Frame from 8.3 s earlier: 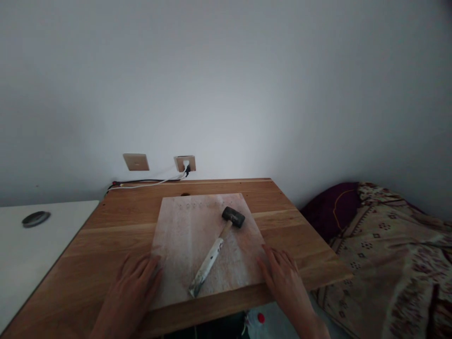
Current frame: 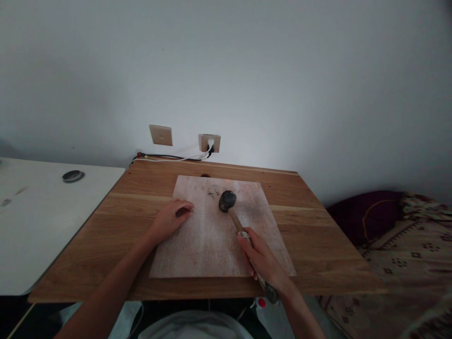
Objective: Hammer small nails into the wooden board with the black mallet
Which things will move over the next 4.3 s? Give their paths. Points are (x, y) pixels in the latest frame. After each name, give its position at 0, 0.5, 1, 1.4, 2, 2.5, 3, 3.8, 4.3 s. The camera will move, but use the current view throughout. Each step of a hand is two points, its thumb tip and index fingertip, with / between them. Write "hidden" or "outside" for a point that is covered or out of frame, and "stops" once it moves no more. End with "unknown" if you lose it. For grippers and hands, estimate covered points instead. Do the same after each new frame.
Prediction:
black mallet with white-wrapped handle: (243, 235) (218, 240) (223, 241) (251, 238) (249, 238) (249, 238) (248, 238) (227, 241) (245, 240)
small nail: hidden hidden hidden hidden (211, 187) (202, 208) (200, 209) stops
left hand: (191, 213)/(193, 211) (191, 213)/(192, 211) (191, 213)/(191, 212) (199, 194)/(207, 193) (208, 192)/(209, 193) (200, 212)/(201, 208) (200, 212)/(201, 212) (198, 213)/(202, 207) (197, 195)/(199, 192)
right hand: (236, 235)/(236, 241) (212, 242)/(211, 248) (218, 243)/(215, 245) (246, 236)/(242, 235) (245, 236)/(240, 236) (244, 237)/(240, 237) (245, 237)/(240, 238) (221, 242)/(218, 241) (240, 240)/(236, 241)

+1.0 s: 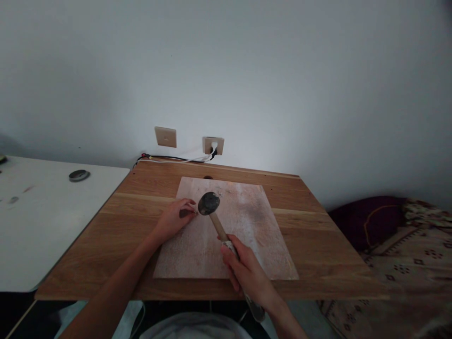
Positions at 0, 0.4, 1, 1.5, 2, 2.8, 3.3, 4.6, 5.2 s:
black mallet with white-wrapped handle: (227, 243) (254, 240) (252, 240) (252, 240) (251, 240) (231, 242) (248, 242) stops
small nail: hidden hidden (214, 189) (205, 210) stops
left hand: (194, 214)/(195, 213) (202, 195)/(210, 195) (211, 194)/(213, 195) (203, 213)/(204, 210) (203, 214)/(204, 214) (201, 214)/(205, 208) (201, 197)/(202, 194) (207, 214)/(210, 219) (211, 215)/(217, 209)
right hand: (222, 245)/(218, 247) (249, 238)/(244, 237) (248, 238)/(243, 238) (247, 239)/(243, 239) (248, 240)/(243, 241) (225, 244)/(221, 243) (244, 242)/(239, 243) (244, 241)/(243, 252) (242, 246)/(237, 250)

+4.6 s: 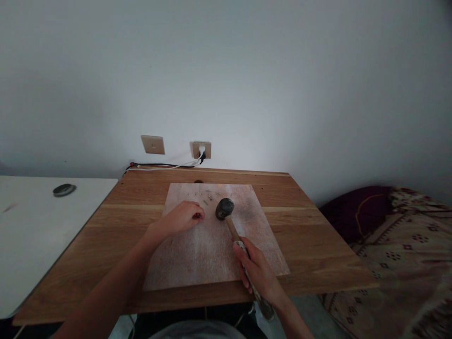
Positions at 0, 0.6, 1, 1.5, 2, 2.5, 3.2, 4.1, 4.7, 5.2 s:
black mallet with white-wrapped handle: (239, 245) (236, 246) (229, 246) (243, 245) (245, 245) (246, 245) (244, 243) (244, 244) (244, 244) (238, 245)
small nail: hidden hidden hidden hidden hidden (209, 200) (209, 214) stops
left hand: (198, 218)/(201, 224) (202, 220)/(207, 213) (200, 220)/(205, 208) (202, 217)/(204, 207) (202, 203)/(206, 206) (203, 207)/(207, 207) (204, 219)/(206, 224) (208, 218)/(211, 221) (205, 218)/(214, 211) (206, 217)/(214, 205)
right hand: (234, 243)/(234, 254) (232, 248)/(228, 253) (223, 248)/(219, 247) (238, 246)/(234, 247) (241, 243)/(239, 251) (240, 243)/(240, 254) (241, 243)/(241, 255) (240, 243)/(240, 252) (239, 244)/(236, 249) (232, 247)/(228, 248)

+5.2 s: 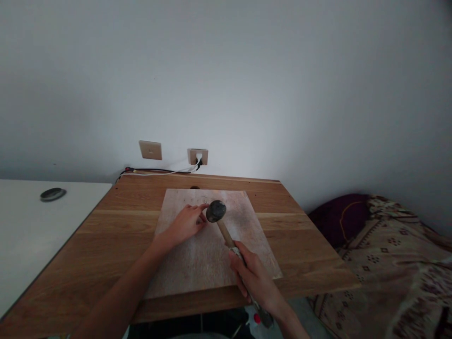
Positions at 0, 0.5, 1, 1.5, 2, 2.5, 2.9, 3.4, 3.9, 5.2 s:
black mallet with white-wrapped handle: (234, 250) (254, 252) (252, 255) (250, 255) (250, 255) (250, 255) (250, 255) (247, 255) (234, 251) (240, 251)
small nail: hidden hidden (208, 198) (215, 214) (209, 218) (207, 220) stops
left hand: (202, 223)/(211, 211) (201, 201)/(204, 195) (202, 199)/(207, 200) (208, 222)/(212, 221) (204, 220)/(208, 221) (203, 223)/(207, 225) (203, 223)/(206, 225) (202, 224)/(207, 221) (201, 223)/(210, 213) (201, 223)/(209, 212)
right hand: (229, 252)/(224, 254) (250, 250)/(244, 250) (248, 254)/(244, 261) (246, 253)/(243, 261) (246, 253)/(247, 266) (247, 254)/(245, 265) (247, 254)/(247, 267) (243, 253)/(238, 258) (230, 252)/(226, 257) (235, 252)/(231, 256)

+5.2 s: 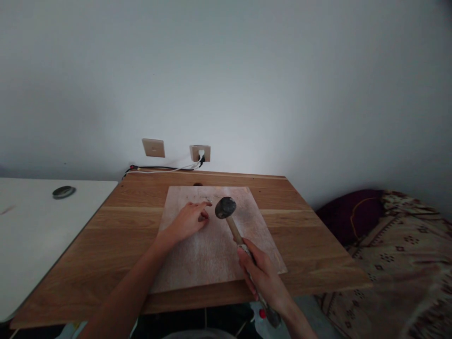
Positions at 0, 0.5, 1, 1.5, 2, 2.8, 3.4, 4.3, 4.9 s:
black mallet with white-wrapped handle: (242, 248) (252, 252) (253, 252) (253, 252) (253, 252) (246, 247) (257, 251) (258, 254) (265, 252)
small nail: hidden hidden (207, 194) (219, 214) (219, 216) (217, 216) (218, 218) (218, 218) hidden
small nail: hidden hidden hidden hidden hidden hidden hidden (210, 198) (229, 202)
left hand: (204, 220)/(212, 209) (199, 200)/(204, 196) (203, 200)/(207, 201) (215, 218)/(219, 221) (214, 219)/(218, 221) (213, 219)/(221, 206) (213, 219)/(221, 207) (204, 200)/(208, 203) (222, 211)/(225, 213)
right hand: (237, 248)/(233, 252) (249, 251)/(244, 256) (250, 251)/(245, 258) (250, 251)/(246, 260) (250, 252)/(244, 257) (242, 249)/(236, 248) (253, 250)/(248, 257) (254, 252)/(251, 260) (261, 250)/(258, 261)

